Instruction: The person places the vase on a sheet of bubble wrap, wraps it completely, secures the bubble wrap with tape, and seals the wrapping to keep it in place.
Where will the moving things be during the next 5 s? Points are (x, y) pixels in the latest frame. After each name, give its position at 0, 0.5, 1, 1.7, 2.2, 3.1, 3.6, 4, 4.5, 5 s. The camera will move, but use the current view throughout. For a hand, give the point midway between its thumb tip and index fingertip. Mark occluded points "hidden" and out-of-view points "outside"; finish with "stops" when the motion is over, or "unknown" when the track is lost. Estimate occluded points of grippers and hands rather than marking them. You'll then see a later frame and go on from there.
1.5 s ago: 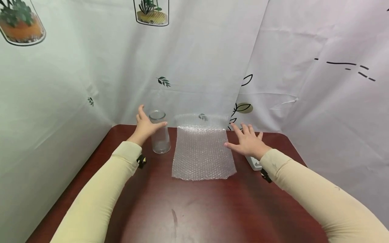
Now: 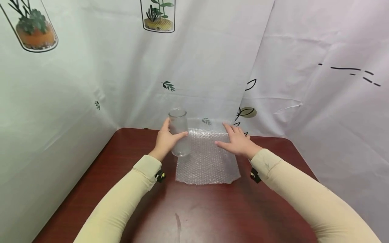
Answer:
clear glass vase: (179, 132) (199, 142) (204, 148) (207, 140) (207, 143) (208, 157) stops
left hand: (176, 125) (197, 134) (204, 139) (192, 148) (189, 145) (189, 153) stops
right hand: (217, 133) (204, 123) (200, 128) (224, 122) (228, 135) (227, 155) (226, 157) (227, 158) (227, 157) (235, 163)

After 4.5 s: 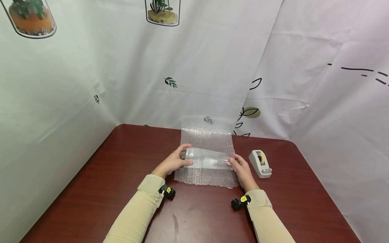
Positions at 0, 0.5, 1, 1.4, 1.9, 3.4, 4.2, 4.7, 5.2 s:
left hand: (189, 155) (190, 155) (190, 155) (190, 154) (189, 155) (188, 181) (187, 167) (185, 164) (186, 160)
right hand: (229, 158) (237, 164) (233, 159) (229, 161) stops

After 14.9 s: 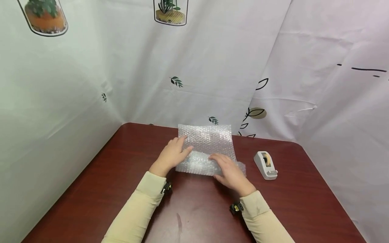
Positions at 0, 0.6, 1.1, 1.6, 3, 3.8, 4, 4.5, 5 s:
left hand: (187, 144) (200, 164) (196, 161) (197, 164) (198, 165) (200, 164) (202, 165) (204, 164) (199, 161)
right hand: (209, 168) (210, 167) (209, 166) (209, 168) (222, 170) stops

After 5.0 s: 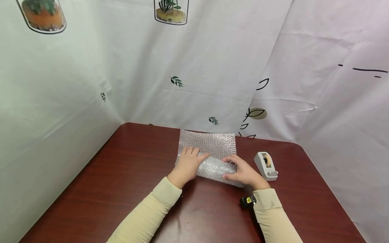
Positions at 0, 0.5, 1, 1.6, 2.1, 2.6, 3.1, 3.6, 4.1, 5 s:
bubble wrap sheet: (208, 157) (206, 159) (204, 161) (204, 161) stops
left hand: (199, 162) (199, 168) (198, 171) (197, 172) (198, 172) (196, 167) (201, 169) (202, 172) (201, 172) (201, 169)
right hand: (220, 171) (220, 172) (220, 174) (215, 172) (214, 175) (214, 174) (215, 173) (215, 172) (215, 175) (215, 177)

